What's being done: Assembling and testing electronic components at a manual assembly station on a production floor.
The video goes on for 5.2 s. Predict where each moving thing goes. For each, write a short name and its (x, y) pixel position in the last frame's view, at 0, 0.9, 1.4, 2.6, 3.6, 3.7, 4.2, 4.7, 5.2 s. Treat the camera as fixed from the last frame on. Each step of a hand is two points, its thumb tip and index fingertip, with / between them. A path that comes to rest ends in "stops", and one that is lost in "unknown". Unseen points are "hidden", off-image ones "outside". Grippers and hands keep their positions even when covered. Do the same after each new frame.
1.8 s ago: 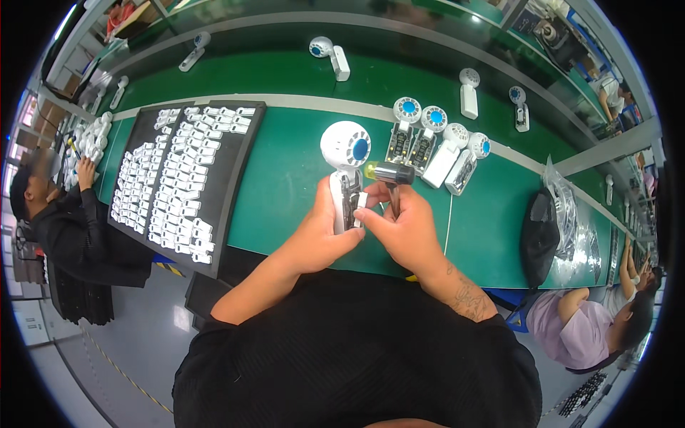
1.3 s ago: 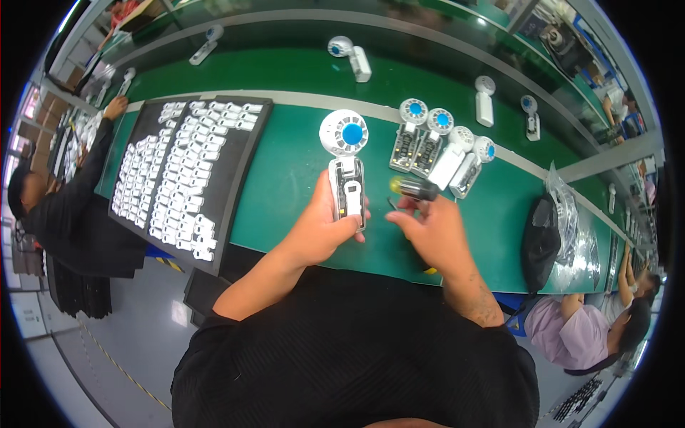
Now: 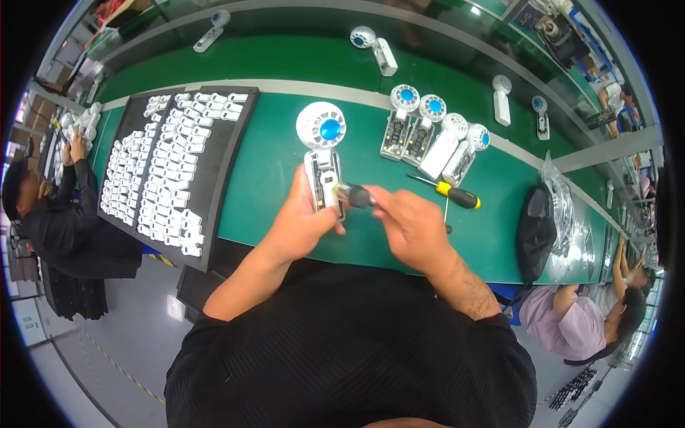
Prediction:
white handheld fan with blue hub: (323, 162) (326, 161) (320, 166) (332, 174) (338, 172) (336, 173) (323, 172) (334, 176) (335, 176)
small white plastic button cover: (331, 189) (335, 187) (327, 189) (328, 200) (336, 193) (336, 195) (318, 204) (330, 202) (332, 200)
mallet with yellow and black head: (369, 201) (429, 256) (371, 216) (406, 190) (375, 193) (453, 256) (407, 199) (413, 194) (414, 196)
left hand: (339, 209)/(332, 162) (330, 225)/(326, 156) (328, 222)/(322, 157) (329, 182)/(344, 184) (342, 205)/(349, 183) (341, 204)/(347, 182) (318, 183)/(331, 180) (335, 205)/(343, 185) (331, 208)/(344, 185)
right hand: (382, 212)/(376, 188) (401, 247)/(394, 221) (385, 230)/(376, 203) (397, 203)/(400, 183) (394, 219)/(380, 197) (405, 227)/(397, 202) (405, 202)/(398, 184) (410, 191)/(407, 178) (411, 189)/(408, 176)

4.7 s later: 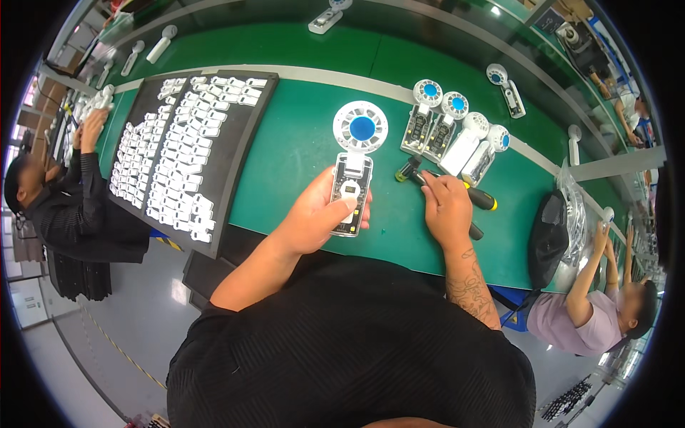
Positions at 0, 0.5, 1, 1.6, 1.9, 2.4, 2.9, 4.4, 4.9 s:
white handheld fan with blue hub: (354, 168) (355, 168) (352, 167) (353, 168) (389, 203) (372, 245) (367, 233) hidden (364, 183)
small white plastic button cover: (349, 195) (351, 192) (348, 193) (350, 193) (372, 225) (354, 235) (359, 227) hidden (369, 183)
yellow and black screwdriver: (469, 192) (469, 192) (469, 192) (464, 189) (461, 197) (453, 244) (424, 240) (395, 253) (395, 254)
left hand: (354, 197)/(363, 178) (349, 201)/(363, 178) (349, 202)/(359, 177) (352, 215)/(363, 173) (365, 242)/(382, 203) (346, 232)/(356, 204) (372, 239)/(379, 215) unknown
right hand: (428, 189)/(426, 175) (429, 186)/(426, 173) (439, 188)/(440, 174) (465, 195)/(471, 182) (451, 191)/(458, 177) (406, 277)/(393, 231) (380, 251)/(385, 233) (388, 225)/(375, 253) (389, 226)/(382, 257)

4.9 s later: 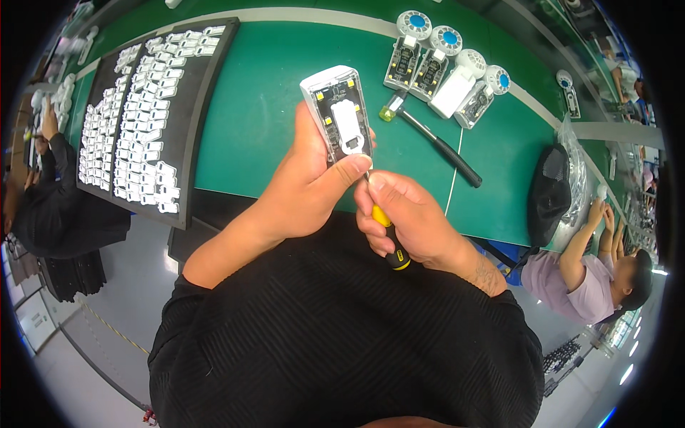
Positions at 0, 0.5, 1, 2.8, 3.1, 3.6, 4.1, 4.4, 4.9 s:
white handheld fan with blue hub: (340, 125) (341, 129) (343, 130) (400, 347) (373, 372) (335, 333) (322, 91) (503, 26) (503, 26)
white handheld fan with blue hub: (407, 51) (407, 51) (407, 51) (407, 51) (407, 51) (407, 51) (407, 51) (407, 51) (353, 25)
small white plastic button cover: (347, 125) (349, 131) (348, 132) (307, 179) (306, 189) (294, 183) hidden hidden hidden
yellow and black screwdriver: (382, 217) (381, 220) (381, 221) (499, 159) (502, 160) (501, 168) stops
left hand: (363, 158)/(346, 109) (364, 161)/(347, 111) (364, 163)/(347, 117) (310, 179)/(324, 176) (306, 191)/(319, 186) (293, 161)/(310, 171) (316, 28)/(334, 40) (399, 41)/(372, 23) (346, 30)/(356, 29)
right hand: (374, 176)/(367, 214) (371, 179)/(367, 217) (369, 179)/(367, 216) (496, 152)/(501, 136) (498, 146)/(506, 131) (536, 363)/(544, 348) outside (455, 157)/(463, 140) (426, 135)/(435, 133)

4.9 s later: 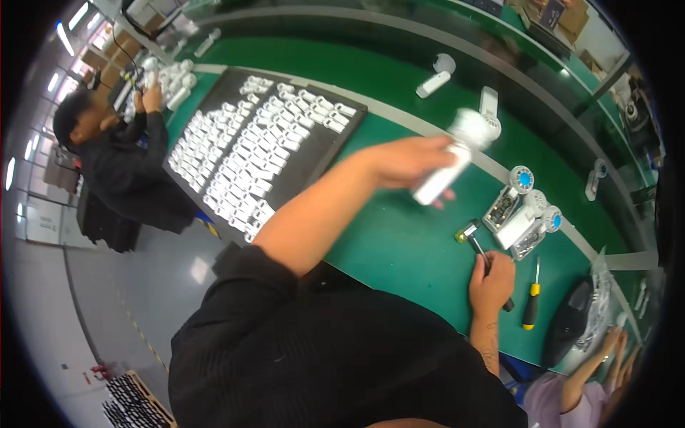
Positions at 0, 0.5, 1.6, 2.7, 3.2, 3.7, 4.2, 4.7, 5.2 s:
white handheld fan with blue hub: (456, 157) (290, 123) (347, 200) (414, 230) (428, 239) (416, 228) (412, 225) (412, 228) (430, 230)
small white plastic button cover: hidden hidden (377, 221) (426, 273) (424, 270) (410, 257) (406, 255) (405, 256) (417, 258)
mallet with yellow and black head: (483, 255) (490, 258) (487, 245) (472, 262) (458, 270) (485, 295) (484, 365) (485, 352) (478, 299)
left hand: (450, 160)/(455, 156) (296, 147)/(274, 130) (371, 241)/(370, 201) (412, 280)/(416, 230) (417, 291)/(422, 231) (410, 278)/(414, 223) (404, 277)/(411, 218) (402, 279)/(413, 227) (414, 277)/(426, 230)
right hand: (482, 257)/(489, 257) (491, 262)/(494, 260) (454, 252)/(439, 249) (430, 279)/(438, 259) (421, 277)/(438, 261) (462, 306)/(474, 288) (455, 342)/(464, 321) (461, 346)/(480, 334) (468, 297)/(474, 281)

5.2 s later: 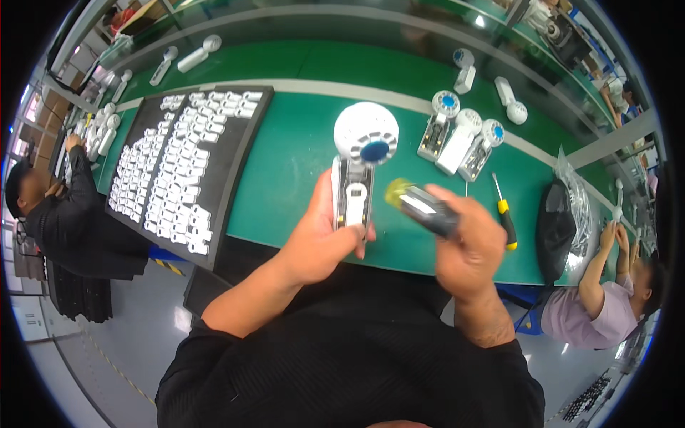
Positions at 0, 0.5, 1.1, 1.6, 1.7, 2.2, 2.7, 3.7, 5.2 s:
white handheld fan with blue hub: (359, 171) (345, 186) (379, 215) (364, 204) (370, 203) (366, 201) (357, 208) (358, 200) (345, 216)
small white plastic button cover: (355, 204) (338, 216) (371, 242) (366, 233) (369, 232) (364, 230) (351, 237) (353, 221) (348, 205)
mallet with yellow and black head: (435, 217) (444, 225) (454, 185) (460, 283) (395, 244) (404, 227) (468, 213) (450, 209) (450, 209)
yellow and black screwdriver: (503, 210) (503, 210) (503, 210) (503, 210) (503, 210) (503, 210) (503, 210) (518, 205) (385, 286)
left hand: (360, 224)/(356, 174) (337, 190)/(354, 188) (369, 250)/(375, 209) (367, 244)/(369, 203) (368, 246)/(371, 205) (364, 244)/(367, 199) (353, 225)/(362, 203) (353, 226)/(362, 197) (361, 241)/(351, 192)
right hand: (425, 223)/(421, 198) (441, 231)/(439, 212) (416, 210)/(428, 192) (430, 279)/(431, 257) (415, 273)/(413, 247) (429, 263)/(426, 230) (455, 244)/(457, 220) (517, 195)/(512, 197) (391, 264)/(370, 272)

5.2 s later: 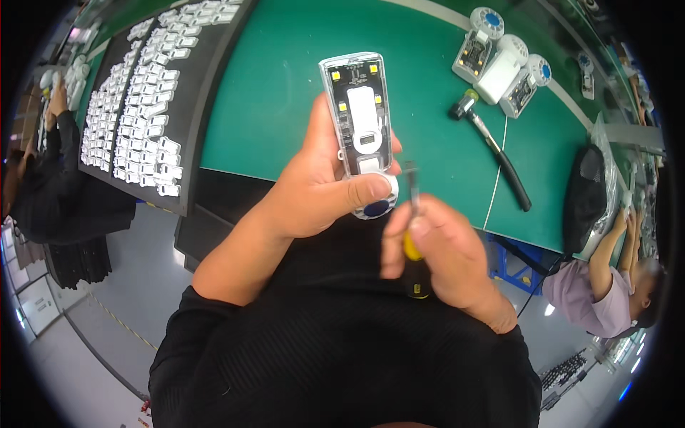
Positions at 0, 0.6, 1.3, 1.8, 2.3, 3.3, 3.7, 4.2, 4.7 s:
white handheld fan with blue hub: (361, 134) (376, 150) (371, 147) (369, 144) (306, 136) (319, 120) (318, 96) outside outside
small white plastic button cover: (365, 119) (381, 152) (379, 152) (378, 144) (320, 118) (317, 100) (313, 88) hidden hidden
yellow and black screwdriver: (413, 241) (399, 252) (397, 251) (399, 244) (486, 166) (472, 165) (469, 173) (468, 165) (470, 167)
left hand: (384, 174)/(370, 100) (393, 200)/(380, 123) (395, 201)/(374, 121) (391, 189)/(375, 120) (313, 110)/(342, 104) (313, 103)/(339, 103) (312, 91)/(327, 93) outside outside
right hand: (423, 210)/(391, 216) (399, 210)/(381, 259) (395, 206)/(389, 258) (401, 194)/(389, 251) (475, 156)/(474, 138) (460, 159)/(459, 137) (478, 188)/(490, 164) (465, 185)/(478, 165) (466, 189)/(478, 168)

